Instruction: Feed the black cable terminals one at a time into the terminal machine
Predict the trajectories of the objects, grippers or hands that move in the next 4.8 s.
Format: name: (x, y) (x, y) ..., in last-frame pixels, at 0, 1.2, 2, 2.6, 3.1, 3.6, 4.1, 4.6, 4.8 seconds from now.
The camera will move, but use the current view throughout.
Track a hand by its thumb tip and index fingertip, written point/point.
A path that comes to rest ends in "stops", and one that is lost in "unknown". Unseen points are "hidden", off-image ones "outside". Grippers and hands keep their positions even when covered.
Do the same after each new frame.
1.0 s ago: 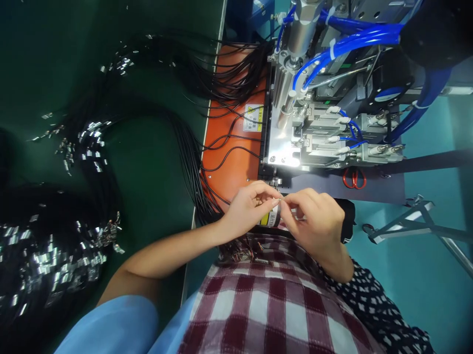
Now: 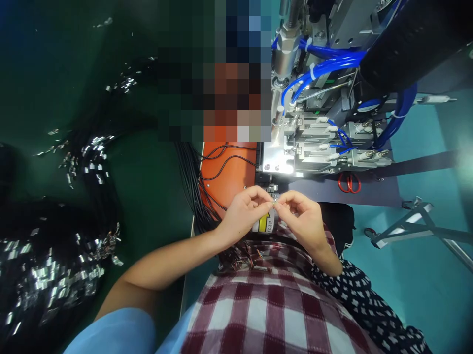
black cable with metal terminal: (269, 202) (268, 201) (269, 203) (268, 204) (269, 199) (270, 201) (271, 197) (272, 188) (273, 188)
left hand: (277, 205)/(272, 204) (277, 202)/(270, 203) (275, 200)/(271, 203) (273, 199)/(269, 201) (275, 199)/(271, 202) (278, 203)/(273, 205) (267, 200)/(272, 197) (257, 190)/(271, 188) (259, 190)/(271, 188)
right hand: (274, 204)/(277, 207) (273, 202)/(276, 205) (276, 202)/(276, 204) (272, 204)/(274, 208) (273, 203)/(273, 198) (277, 200)/(277, 205) (282, 191)/(284, 196) (277, 186)/(280, 192) (277, 186)/(280, 191)

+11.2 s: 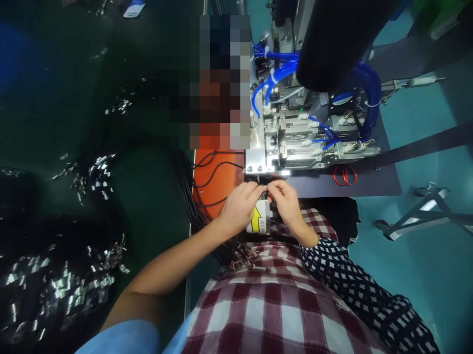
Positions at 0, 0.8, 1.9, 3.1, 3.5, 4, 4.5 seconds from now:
black cable with metal terminal: (264, 188) (253, 189) hidden (222, 165) stops
black cable with metal terminal: hidden hidden hidden (264, 218) (262, 216) (260, 214) (257, 205)
left hand: (257, 195)/(264, 188) (237, 202)/(246, 187) (230, 171)/(236, 158) (266, 221)/(273, 219) (265, 217)/(270, 218) (261, 214)/(263, 218) (257, 207)/(258, 211)
right hand: (268, 183)/(269, 189) (268, 184)/(270, 188) (290, 189)/(289, 193) (272, 222)/(274, 227) (272, 217)/(275, 218) (270, 213)/(274, 218) (264, 211)/(265, 218)

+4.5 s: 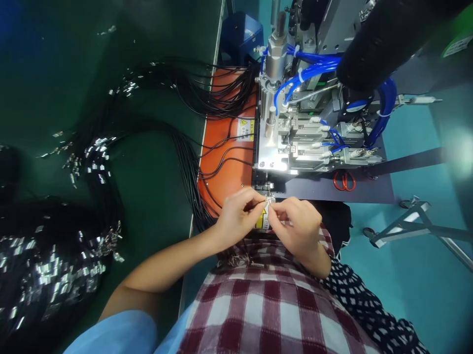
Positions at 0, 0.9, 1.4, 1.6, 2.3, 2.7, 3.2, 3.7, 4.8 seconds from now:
black cable with metal terminal: (265, 202) (262, 202) (263, 201) (263, 202) (269, 202) (266, 210) (264, 216) (261, 217) (266, 202)
left hand: (265, 203)/(266, 207) (267, 193)/(262, 200) (268, 198)/(262, 203) (268, 196)/(261, 202) (273, 206)/(268, 208) (273, 219)/(271, 221) (270, 221)/(270, 228) (267, 223)/(268, 228) (265, 206)/(271, 206)
right hand: (272, 207)/(273, 215) (266, 209)/(270, 215) (265, 209)/(269, 216) (264, 207)/(265, 216) (278, 198)/(274, 199) (268, 204)/(260, 204) (267, 216)/(262, 216) (259, 214)/(267, 219) (271, 201)/(272, 209)

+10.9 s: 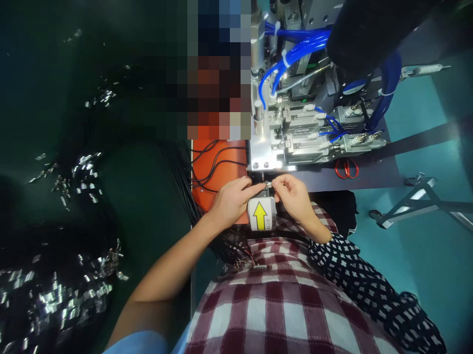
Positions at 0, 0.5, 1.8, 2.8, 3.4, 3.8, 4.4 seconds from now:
black cable with metal terminal: (266, 185) (271, 185) (258, 188) (229, 166) stops
black cable with metal terminal: hidden hidden hidden (251, 211) (271, 211) (271, 209) (268, 211)
left hand: (255, 192)/(264, 186) (262, 196)/(268, 186) (236, 207)/(233, 185) (233, 213)/(237, 212) (269, 215)/(275, 216) (269, 213)/(273, 215) (272, 214)/(263, 217)
right hand: (272, 180)/(274, 187) (277, 178)/(275, 185) (272, 180)/(274, 186) (275, 220)/(274, 205) (283, 214)/(280, 209) (288, 203)/(282, 205) (275, 211)/(278, 214)

